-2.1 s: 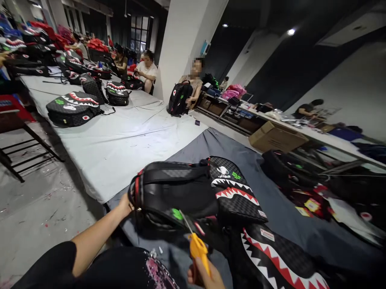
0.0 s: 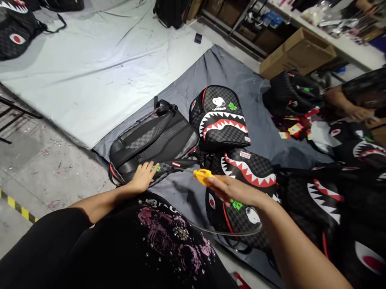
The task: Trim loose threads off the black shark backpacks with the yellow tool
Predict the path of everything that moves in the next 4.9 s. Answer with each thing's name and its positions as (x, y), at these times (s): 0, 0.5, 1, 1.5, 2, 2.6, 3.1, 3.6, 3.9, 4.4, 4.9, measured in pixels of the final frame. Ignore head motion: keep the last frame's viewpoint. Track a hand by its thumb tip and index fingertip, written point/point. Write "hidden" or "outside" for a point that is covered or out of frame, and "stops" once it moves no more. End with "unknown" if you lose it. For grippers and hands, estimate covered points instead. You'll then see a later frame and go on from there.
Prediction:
yellow tool with metal tip: (203, 177) (214, 173) (197, 192) (149, 199) (156, 194) (160, 191) (155, 202) (143, 209) (136, 214) (133, 215) (132, 194)
black checkered shark backpack: (154, 146) (158, 149) (158, 148) (158, 149) (157, 150) (161, 146) (160, 146) (158, 147) (155, 147) (160, 148) (176, 130)
left hand: (154, 180)/(159, 167) (154, 162)/(156, 162) (156, 167)/(157, 153) (131, 143)/(136, 149) (134, 142)/(143, 153) (133, 141)/(142, 152) (131, 136)/(144, 150) (134, 143)/(145, 155) (135, 151)/(135, 160) (140, 180)/(153, 179) (149, 152)/(146, 119)
right hand: (210, 171)/(214, 184) (212, 178)/(212, 188) (197, 196)/(194, 198) (147, 200)/(147, 201) (151, 197)/(156, 199) (154, 193)/(159, 197) (151, 204)/(152, 207) unknown

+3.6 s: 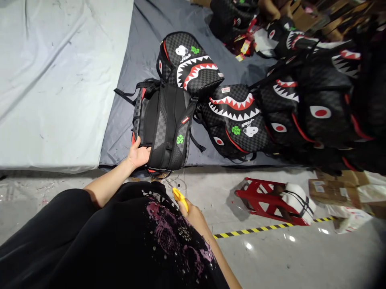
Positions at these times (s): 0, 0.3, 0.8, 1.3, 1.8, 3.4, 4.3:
yellow tool with metal tip: (183, 182) (180, 188) (181, 190) (171, 176) (177, 185) (186, 161) (205, 152)
black checkered shark backpack: (163, 127) (162, 128) (162, 127) (185, 97) (165, 125) (183, 120) (171, 125)
left hand: (139, 137)/(156, 141) (148, 143)/(152, 150) (163, 164)/(173, 156) (171, 131)/(151, 103) (149, 160)/(157, 145) (189, 101)/(176, 109) (185, 113)/(176, 120)

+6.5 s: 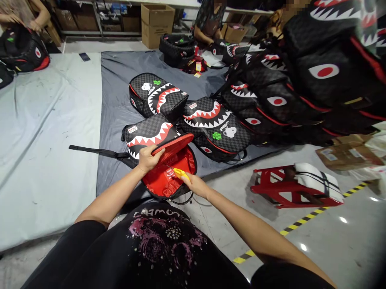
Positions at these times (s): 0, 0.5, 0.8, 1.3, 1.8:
yellow tool with metal tip: (180, 173) (199, 173) (204, 184) (217, 169) hidden
black checkered shark backpack: (159, 155) (158, 157) (158, 155) (163, 158) (166, 158)
left hand: (164, 149)/(155, 157) (163, 149)/(153, 158) (167, 160)/(162, 160) (137, 174)/(136, 166) (147, 168)/(145, 167)
right hand: (182, 173)/(178, 169) (197, 176)/(204, 181) (202, 183)/(209, 189) (212, 172)/(209, 176) (197, 153)/(192, 150)

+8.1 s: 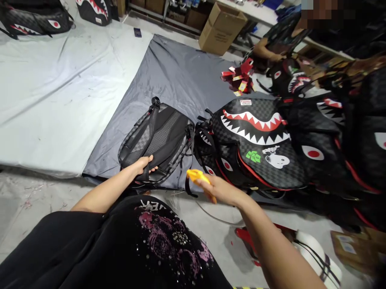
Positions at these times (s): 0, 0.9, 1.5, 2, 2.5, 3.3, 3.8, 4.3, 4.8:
yellow tool with metal tip: (197, 177) (182, 196) (164, 189) (163, 182) (163, 180) (162, 178) (162, 182) (161, 180) (160, 184)
black checkered shark backpack: (157, 144) (156, 141) (156, 142) (156, 141) (157, 138) (154, 138) (157, 136) (162, 132) (161, 132)
left hand: (154, 154)/(157, 161) (124, 142)/(127, 144) (131, 141)/(136, 148) (130, 141)/(138, 148) (132, 141)/(140, 150) (132, 143)/(135, 149) (130, 146)/(136, 147) (134, 132)/(145, 143) (127, 131)/(140, 141)
right hand: (199, 176)/(196, 178) (180, 197)/(181, 197) (158, 192)/(164, 192) (160, 184)/(165, 185) unknown

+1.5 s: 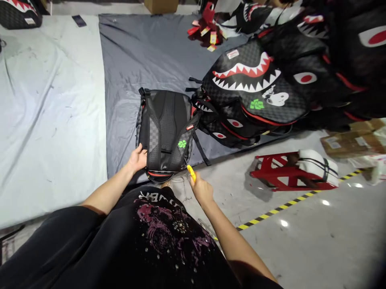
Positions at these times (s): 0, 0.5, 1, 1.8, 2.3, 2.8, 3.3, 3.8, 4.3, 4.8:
yellow tool with metal tip: (191, 173) (187, 167) (186, 166) (185, 164) (186, 167) (184, 167) (185, 170) (186, 176) (176, 190) (181, 187)
black checkered shark backpack: (166, 134) (165, 133) (165, 130) (162, 132) (164, 129) (167, 122) (165, 123) (164, 125) (167, 126) (167, 126)
left hand: (141, 145)/(150, 148) (140, 144)/(151, 147) (142, 143)/(155, 149) (143, 146)/(150, 150) (143, 149)/(149, 147) (141, 134)/(156, 140) (133, 136)/(150, 140) (137, 138)/(150, 146) (149, 138)/(156, 148) (169, 159)/(180, 151)
right hand: (189, 177)/(192, 175) (185, 170)/(189, 169) unknown

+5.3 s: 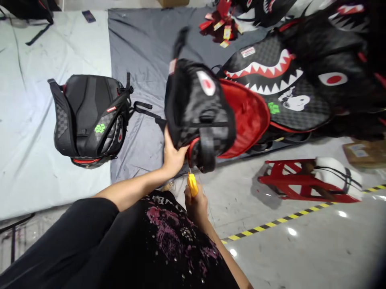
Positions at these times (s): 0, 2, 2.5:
yellow tool with metal tip: (192, 185) hidden (208, 172)
black checkered shark backpack: hidden (168, 145) (155, 143)

